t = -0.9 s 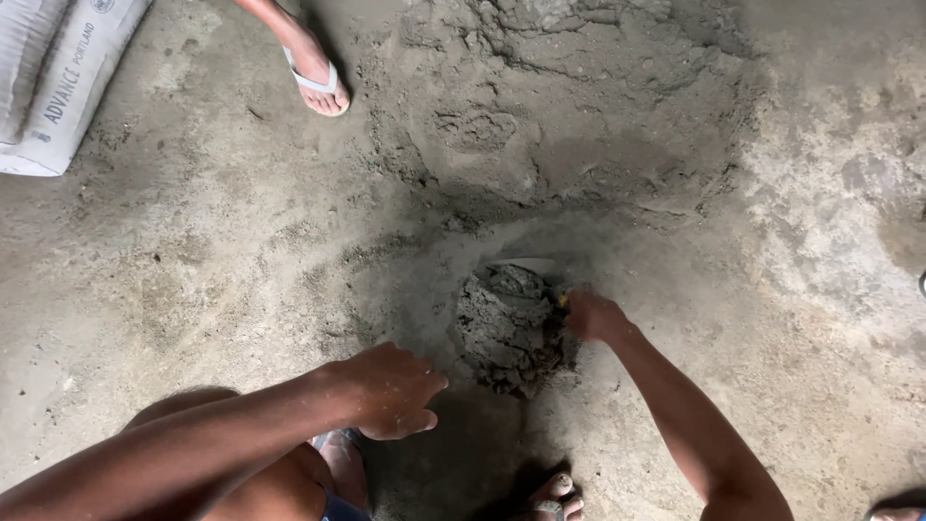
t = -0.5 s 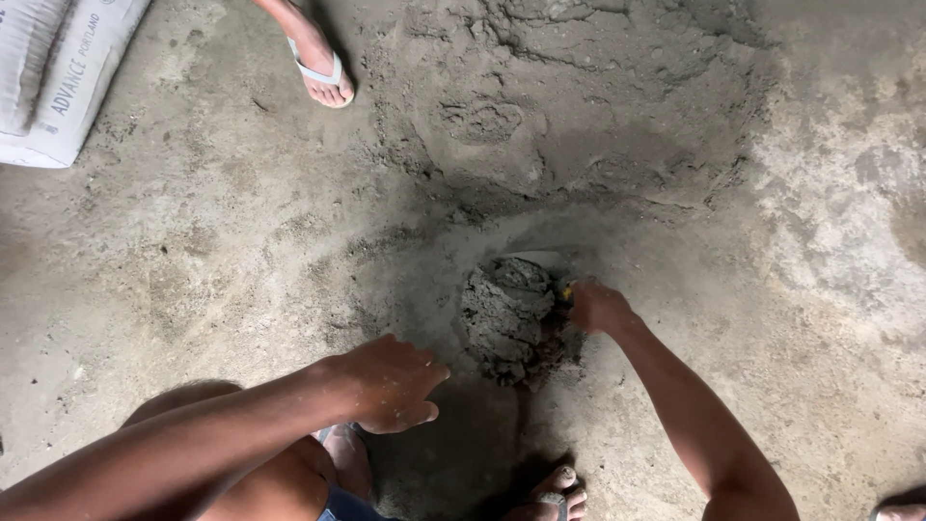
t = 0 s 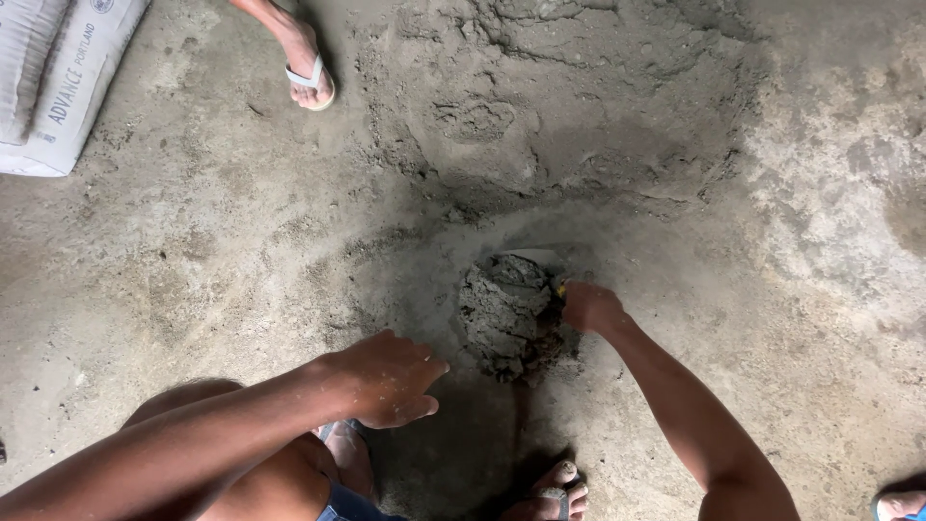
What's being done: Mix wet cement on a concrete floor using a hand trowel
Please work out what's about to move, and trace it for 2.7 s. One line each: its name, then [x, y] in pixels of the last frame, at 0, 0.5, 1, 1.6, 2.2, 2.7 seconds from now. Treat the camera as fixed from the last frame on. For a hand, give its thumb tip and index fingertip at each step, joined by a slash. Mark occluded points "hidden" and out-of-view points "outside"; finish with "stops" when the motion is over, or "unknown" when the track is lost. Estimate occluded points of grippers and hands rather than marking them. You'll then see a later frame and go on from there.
hand trowel with yellow handle: [556, 276] [625, 280] [587, 367] [579, 373] [586, 297] [546, 333]
left hand: [438, 409]/[429, 376] [418, 394]/[425, 349] [428, 398]/[441, 362] [442, 392]/[458, 358] [426, 382]/[440, 346] [422, 379]/[438, 344]
right hand: [566, 308]/[567, 300] [653, 323]/[641, 301] [599, 400]/[593, 400] [582, 402]/[595, 404] [581, 315]/[598, 310] [561, 354]/[557, 340]

